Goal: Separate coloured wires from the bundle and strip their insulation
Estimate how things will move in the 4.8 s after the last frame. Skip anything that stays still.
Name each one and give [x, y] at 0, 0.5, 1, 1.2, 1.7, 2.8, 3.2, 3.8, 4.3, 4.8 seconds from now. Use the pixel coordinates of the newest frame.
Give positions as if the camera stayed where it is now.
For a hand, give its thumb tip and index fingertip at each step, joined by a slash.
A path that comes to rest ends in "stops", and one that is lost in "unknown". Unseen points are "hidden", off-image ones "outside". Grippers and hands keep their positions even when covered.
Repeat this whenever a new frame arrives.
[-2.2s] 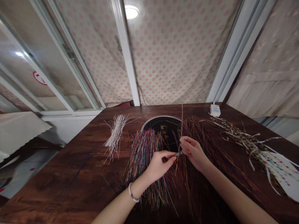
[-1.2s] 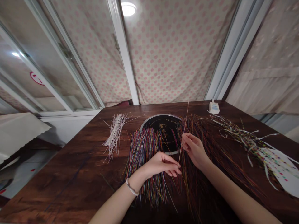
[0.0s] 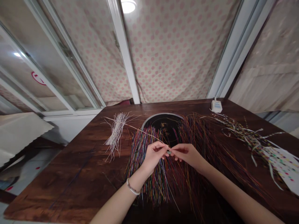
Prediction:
single white wire: [139, 130] [140, 140] [138, 144] [137, 145] [139, 146] [139, 146] [138, 145] [140, 145] [135, 151] [138, 146]
left hand: [169, 147]/[168, 148] [167, 146]/[165, 148] [168, 147]/[166, 150] [168, 147]/[166, 149] [168, 148]/[166, 150] [168, 148]/[165, 150] [168, 148]/[165, 151] [165, 145]/[166, 152] [166, 145]/[168, 152] [164, 143]/[167, 151]
right hand: [172, 152]/[170, 153] [176, 150]/[172, 149] [177, 153]/[172, 149] [176, 153]/[171, 149] [177, 153]/[173, 151] [178, 154]/[171, 150] [178, 153]/[172, 151] [179, 149]/[176, 147] [176, 152]/[173, 152] [176, 153]/[175, 156]

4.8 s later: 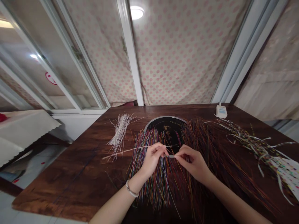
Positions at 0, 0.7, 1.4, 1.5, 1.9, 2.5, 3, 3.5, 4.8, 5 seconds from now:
single white wire: [141, 147] [143, 145] [154, 144] [155, 145] [143, 141] [140, 134] [116, 129] hidden hidden hidden
single reddish-orange wire: [170, 155] [170, 157] [170, 145] [170, 145] [163, 142] [168, 137] [201, 135] hidden hidden hidden
left hand: [166, 146]/[169, 154] [164, 146]/[167, 156] [157, 142]/[159, 151] [159, 142]/[160, 152] [151, 138]/[153, 145] [141, 134]/[142, 141] [119, 126]/[122, 127] [117, 121]/[111, 124] [164, 166]/[171, 157] [175, 158]/[175, 150]
right hand: [178, 156]/[177, 160] [181, 160]/[183, 165] [196, 147]/[198, 151] [197, 144]/[199, 149] [190, 150]/[192, 155] [199, 142]/[200, 145] [211, 138]/[211, 140] [204, 166]/[205, 164] [183, 153]/[180, 151] [186, 151]/[183, 146]

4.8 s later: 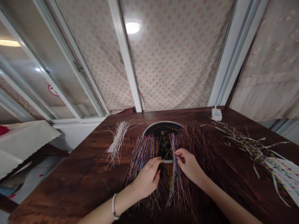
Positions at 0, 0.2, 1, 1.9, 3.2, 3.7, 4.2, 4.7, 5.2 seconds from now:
handful of multicoloured wires: [175, 165] [175, 164] [167, 162] [164, 164] [167, 161] [166, 162] [165, 160] stops
left hand: [160, 171]/[166, 162] [170, 163]/[171, 155] [173, 155]/[170, 151] [167, 154]/[167, 152] [174, 156]/[171, 152] [172, 154]/[167, 153] [171, 153]/[166, 150] [171, 153]/[164, 153] [170, 153]/[164, 154]
right hand: [179, 158]/[175, 156] [182, 156]/[179, 150] [182, 154]/[179, 148] [179, 159]/[173, 155] [174, 149]/[173, 152] [168, 162]/[171, 155] [172, 156]/[174, 153] [171, 156]/[173, 154] [172, 154]/[175, 152]

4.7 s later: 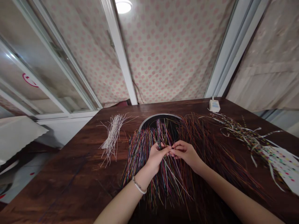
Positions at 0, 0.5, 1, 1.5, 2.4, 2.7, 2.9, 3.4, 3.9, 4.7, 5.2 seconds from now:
small bunch of white wires: hidden hidden hidden hidden [170, 153] [170, 154] [170, 154] [178, 144] [198, 139] [175, 148] [174, 155]
left hand: [171, 147]/[164, 147] [170, 147]/[164, 148] [170, 147]/[164, 148] [170, 146]/[165, 145] [171, 150]/[165, 144] [170, 150]/[165, 144] [171, 150]/[166, 145] [171, 150]/[165, 146] [167, 150]/[166, 145] stops
right hand: [172, 151]/[173, 148] [173, 148]/[176, 146] [177, 150]/[181, 133] [174, 146]/[174, 150] [172, 154]/[171, 154] [171, 154]/[171, 155] [171, 155]/[171, 156] [178, 146]/[180, 148] [193, 133]/[198, 138] [174, 161]/[175, 162] [175, 175]/[179, 175]

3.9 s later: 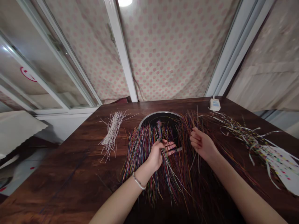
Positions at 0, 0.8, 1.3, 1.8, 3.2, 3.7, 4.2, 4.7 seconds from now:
small bunch of white wires: [198, 137] [174, 145] [173, 152] [173, 152] [174, 149] [174, 150] [172, 155] [193, 140]
right hand: [193, 130]/[198, 135] [173, 158]/[174, 159] [174, 172]/[178, 171] [172, 165]/[175, 163] [174, 156]/[174, 157] [170, 152]/[170, 159] [171, 159]/[175, 172] [192, 142]/[197, 152]

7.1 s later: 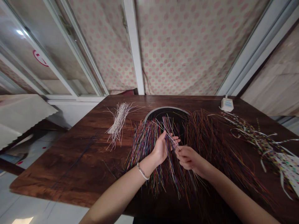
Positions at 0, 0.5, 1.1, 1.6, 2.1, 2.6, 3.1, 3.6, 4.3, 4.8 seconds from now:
handful of multicoloured wires: [170, 151] [168, 150] [169, 151] [172, 148] [176, 149] [177, 149] [176, 149] [174, 150] [177, 151] [174, 151]
small bunch of white wires: [179, 149] [196, 141] [228, 136] [185, 144] [185, 145] [188, 144] [189, 142] [200, 136] [189, 145] [206, 134]
left hand: [165, 131]/[173, 135] [174, 143]/[169, 131] [173, 142]/[174, 136] [172, 146]/[176, 134] [175, 150]/[183, 136] [183, 149]/[184, 141] [180, 147]/[181, 137] [180, 146]/[180, 137] [183, 150]/[183, 138] [181, 149]/[181, 139]
right hand: [178, 154]/[181, 156] [197, 143]/[198, 148] [227, 130]/[225, 134] [175, 148]/[177, 149] [176, 148]/[176, 150] [182, 149]/[185, 153] [185, 146]/[191, 152] [189, 139]/[189, 139] [179, 146]/[177, 147] [204, 131]/[202, 137]

